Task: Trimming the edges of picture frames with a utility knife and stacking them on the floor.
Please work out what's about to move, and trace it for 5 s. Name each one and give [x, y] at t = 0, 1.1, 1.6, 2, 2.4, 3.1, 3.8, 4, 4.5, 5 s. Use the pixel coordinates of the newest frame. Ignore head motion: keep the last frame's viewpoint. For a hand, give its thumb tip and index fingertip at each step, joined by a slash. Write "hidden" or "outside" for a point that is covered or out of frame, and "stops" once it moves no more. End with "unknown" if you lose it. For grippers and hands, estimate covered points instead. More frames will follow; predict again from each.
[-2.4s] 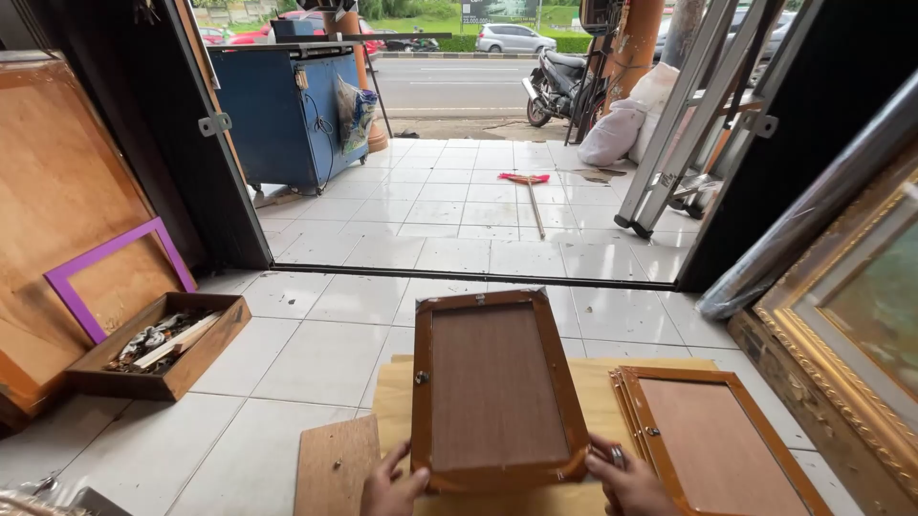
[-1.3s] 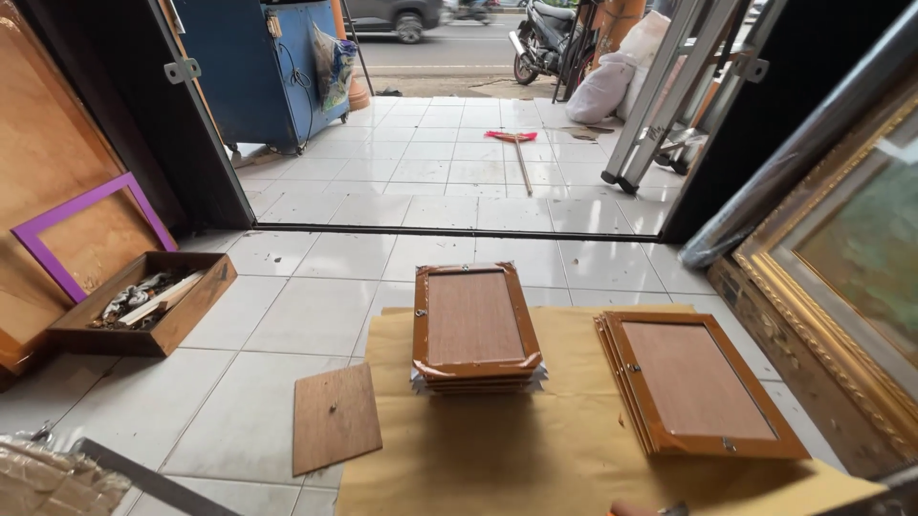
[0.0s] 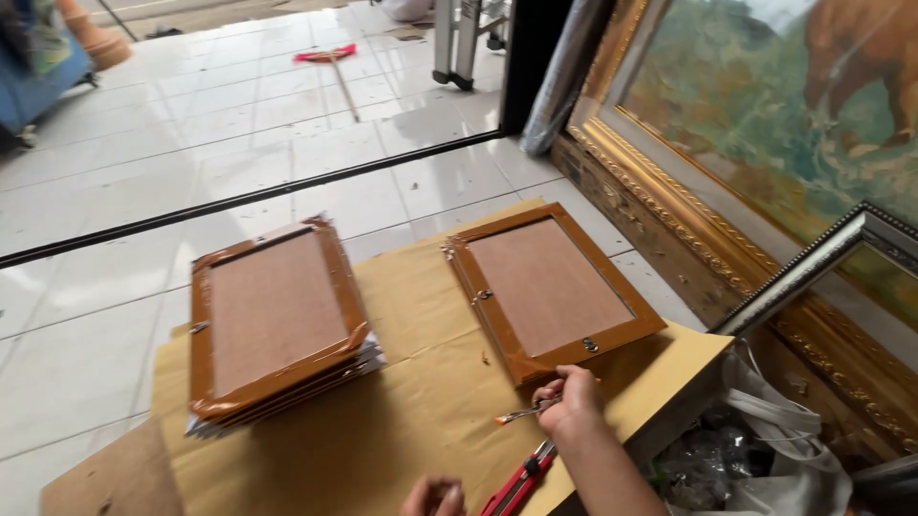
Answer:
gold-fronted wooden picture frame: [552, 287] [602, 331] [229, 505] outside outside outside outside outside outside outside
metal stapler with orange tip: [528, 411] [765, 297] outside [396, 475] outside [450, 505] [429, 488] [438, 473] [433, 476] outside
small white paper piece: hidden hidden outside outside outside [393, 499] [367, 444] [368, 448] [371, 458] outside
right hand: [557, 371]/[569, 379] [711, 284]/[719, 324] [375, 450]/[373, 454] [350, 495]/[387, 452] outside [404, 492]/[407, 494] [392, 447]/[407, 447] [388, 452]/[400, 445] [385, 473]/[380, 443] outside

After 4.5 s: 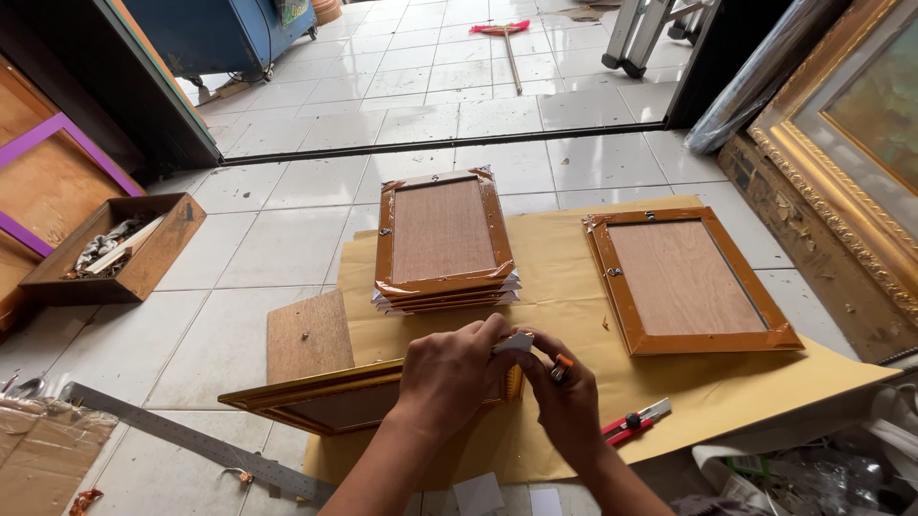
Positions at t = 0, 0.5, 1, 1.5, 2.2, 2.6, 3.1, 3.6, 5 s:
gold-fronted wooden picture frame: [376, 396] [346, 466] [322, 503] [315, 497] [302, 442] [303, 423] [301, 435] [289, 495] [352, 431]
metal stapler with orange tip: [559, 373] [563, 492] outside outside [478, 454] [497, 474] [535, 467] outside [532, 443]
small white paper piece: [514, 344] [514, 456] outside outside [459, 448] [459, 430] [463, 447] outside [507, 388]
left hand: [523, 350]/[494, 342] [499, 477]/[503, 456] outside outside [448, 470]/[459, 448] [449, 442]/[440, 398] [437, 443]/[441, 435] outside [229, 446]/[164, 408]
right hand: [523, 357]/[522, 336] [535, 446]/[522, 421] outside/[503, 500] outside/[483, 514] [449, 460]/[475, 452] [457, 409]/[482, 418] [514, 368]/[502, 384] outside/[447, 498] [498, 403]/[504, 397]

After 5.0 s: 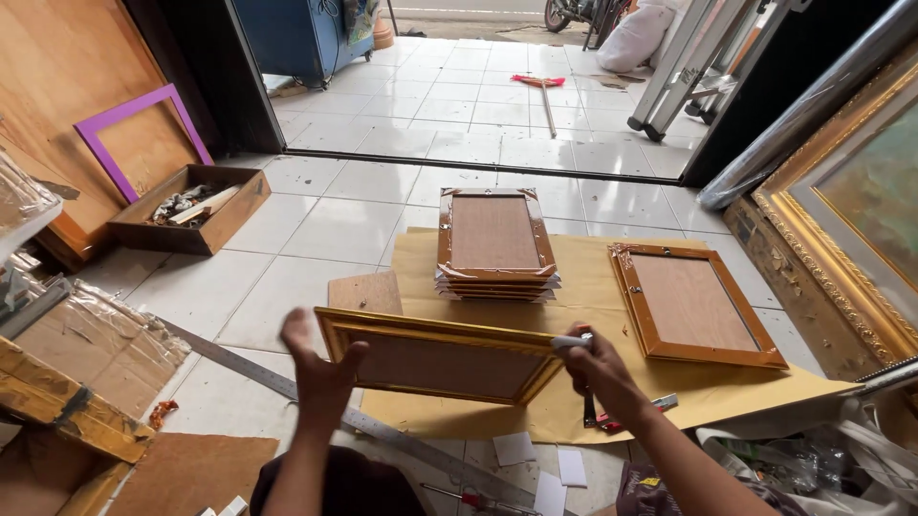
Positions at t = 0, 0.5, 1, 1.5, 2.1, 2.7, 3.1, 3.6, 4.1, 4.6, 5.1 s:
gold-fronted wooden picture frame: [442, 361] [477, 314] [474, 341] [471, 334] [473, 327] [467, 316] [465, 327] [453, 402] [450, 427] [442, 403] [439, 336]
metal stapler with orange tip: [588, 384] [578, 394] [530, 431] [614, 369] [619, 327] [596, 322] [602, 364] [597, 411] [621, 473] [601, 433] [596, 338]
small white paper piece: [514, 447] [514, 447] [514, 447] [613, 304] [571, 302] [566, 276] [575, 298] [577, 445] [568, 495] [565, 451] [550, 341]
left hand: [368, 345]/[311, 314] [513, 307]/[479, 287] [517, 343]/[475, 314] [566, 342]/[563, 287] [577, 317]/[544, 291] [573, 291]/[542, 274] [579, 310]/[567, 303] [570, 448]/[549, 444] [547, 470]/[540, 483] [560, 464]/[549, 442] [566, 368]/[542, 345]
right hand: [563, 351]/[567, 349] [566, 401]/[570, 394] [522, 453]/[528, 422] [606, 331]/[616, 333] [576, 313]/[606, 301] [570, 300]/[578, 283] [574, 322]/[577, 321] [592, 417]/[596, 426] [566, 504]/[564, 459] [584, 469]/[564, 426] [555, 336]/[567, 353]

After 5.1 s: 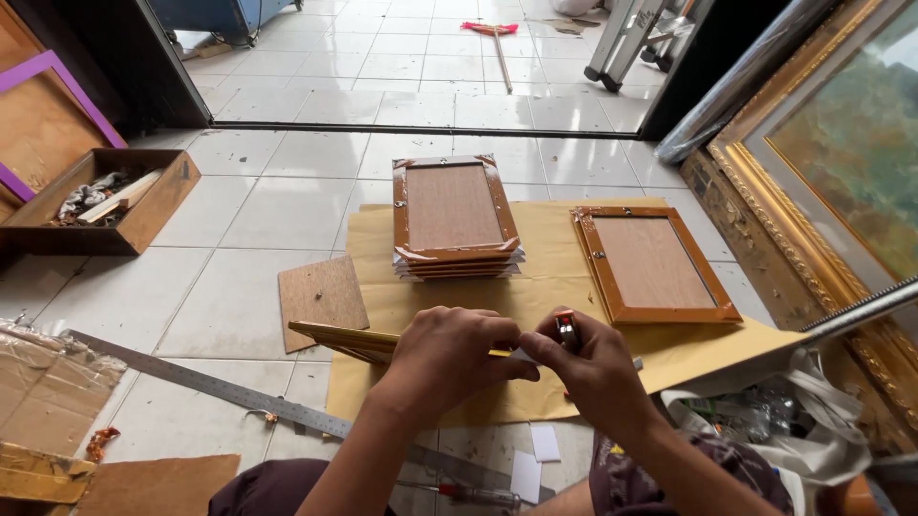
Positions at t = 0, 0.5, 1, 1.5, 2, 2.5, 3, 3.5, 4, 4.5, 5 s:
gold-fronted wooden picture frame: [399, 348] [407, 307] [414, 326] [403, 378] [405, 377] [402, 344] [466, 335] [417, 360] [413, 361] [399, 362] [392, 364]
metal stapler with orange tip: [568, 337] [569, 349] [586, 352] [576, 394] [567, 394] [546, 335] [609, 310] [581, 412] [581, 430] [579, 378] [541, 373]
small white paper piece: [519, 353] [527, 312] [532, 336] [530, 417] [533, 415] [519, 340] [581, 306] hidden hidden hidden hidden
small white paper piece: [545, 441] [545, 441] [545, 441] [545, 441] [545, 441] [545, 441] [545, 441] [545, 441] [549, 388] [555, 321] [518, 321]
left hand: [538, 372]/[511, 346] [536, 323]/[518, 309] [535, 340]/[522, 329] [527, 423]/[513, 409] [525, 421]/[505, 411] [511, 352]/[489, 332] [422, 349]/[405, 345] [453, 350]/[449, 338] [479, 365]/[435, 348] [494, 333]/[504, 319] [527, 330]/[502, 319]
right hand: [525, 337]/[538, 354] [523, 310]/[546, 316] [556, 287]/[549, 326] [538, 436]/[520, 397] [529, 425]/[522, 398] [520, 350]/[518, 333] [593, 301]/[584, 295] [545, 437]/[534, 404] [549, 464]/[557, 434] [573, 330]/[571, 321] [533, 328]/[537, 325]

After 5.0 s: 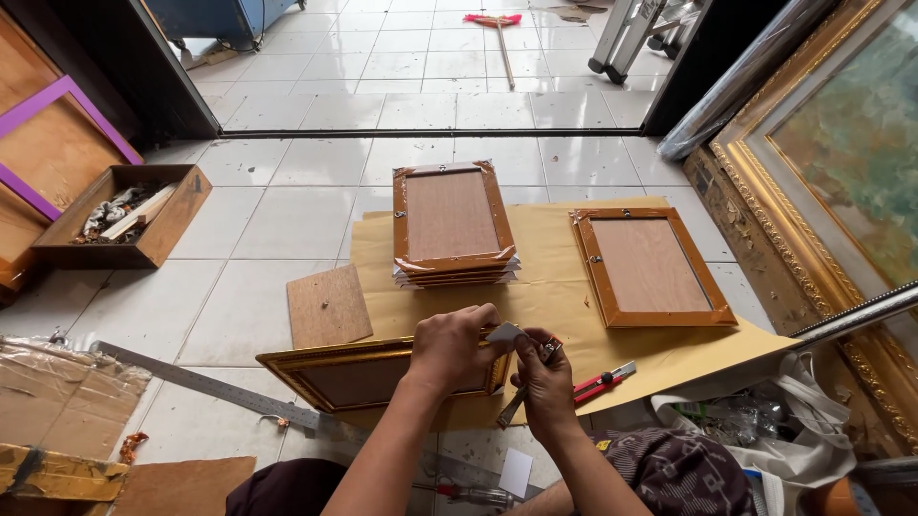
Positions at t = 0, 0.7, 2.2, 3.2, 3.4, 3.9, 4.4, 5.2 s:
gold-fronted wooden picture frame: [387, 376] [389, 375] [388, 447] [387, 428] [384, 420] [383, 422] [383, 410] [382, 372]
metal stapler with orange tip: [528, 381] [550, 356] [540, 453] [536, 437] [539, 421] [532, 433] [533, 412] [531, 402]
small white paper piece: [505, 333] [505, 331] [518, 486] [513, 459] [510, 447] [511, 454] [512, 430] [507, 365]
left hand: [513, 342]/[490, 330] [514, 341]/[483, 331] [516, 469]/[518, 460] [519, 455]/[514, 444] [516, 447]/[512, 433] [515, 452]/[509, 437] [512, 431]/[506, 414] [502, 363]/[497, 355]
right hand: [520, 339]/[524, 336] [522, 335]/[530, 342] [534, 474]/[527, 430] [530, 455]/[521, 429] [526, 447]/[516, 410] [526, 453]/[516, 421] [523, 430]/[511, 401] [508, 352]/[513, 351]

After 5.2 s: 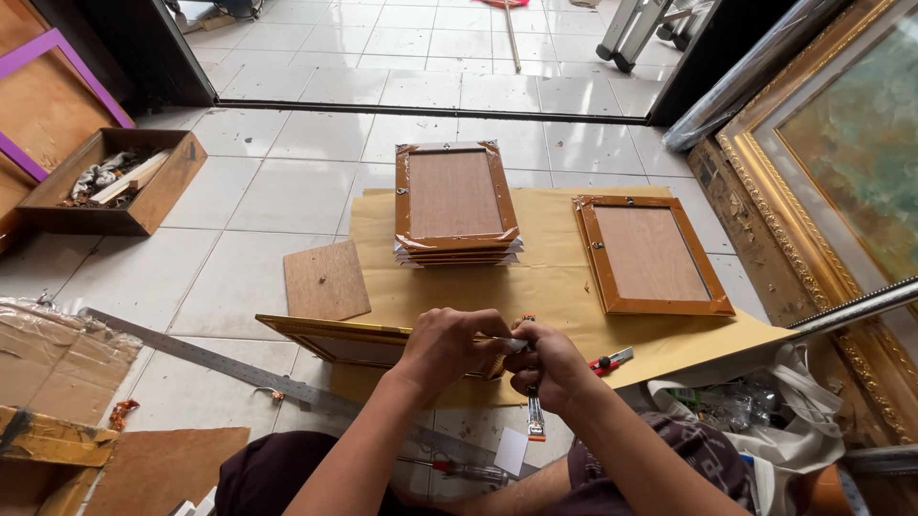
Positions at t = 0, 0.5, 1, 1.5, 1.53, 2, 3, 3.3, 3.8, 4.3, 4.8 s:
gold-fronted wooden picture frame: [384, 348] [376, 380] [371, 403] [366, 380] [368, 377] [413, 338] [448, 347] [448, 344] [445, 315] [441, 299] [444, 305]
metal stapler with orange tip: [534, 384] [545, 359] [559, 410] [540, 400] [539, 397] [553, 322] [556, 439] [523, 382] [567, 334] [572, 285] [562, 323]
small white paper piece: hidden hidden hidden hidden hidden hidden [336, 332] [338, 328] [345, 274] [350, 258] [351, 275]
small white paper piece: [515, 344] [514, 391] [513, 427] [507, 408] [505, 403] [532, 324] hidden hidden hidden hidden hidden
small white paper piece: [511, 450] [511, 450] [511, 450] [511, 450] [511, 450] [511, 450] [505, 420] [503, 411] [547, 264] [539, 243] [544, 261]
left hand: [507, 343]/[501, 336] [508, 393]/[499, 389] [505, 429]/[495, 426] [500, 409]/[486, 405] [500, 406]/[483, 399] [391, 331]/[319, 312] [480, 342]/[481, 328] [501, 326]/[481, 307] [532, 273]/[523, 260] [534, 262]/[512, 254] [549, 273]/[556, 247]
right hand: [512, 334]/[517, 333] [525, 358]/[539, 378] [514, 432]/[516, 408] [508, 412]/[510, 395] [507, 409]/[508, 391] [533, 328]/[537, 329] [503, 469]/[510, 425] [512, 399]/[516, 388] [554, 279]/[556, 279] [551, 263]/[556, 253] [541, 281]/[542, 271]

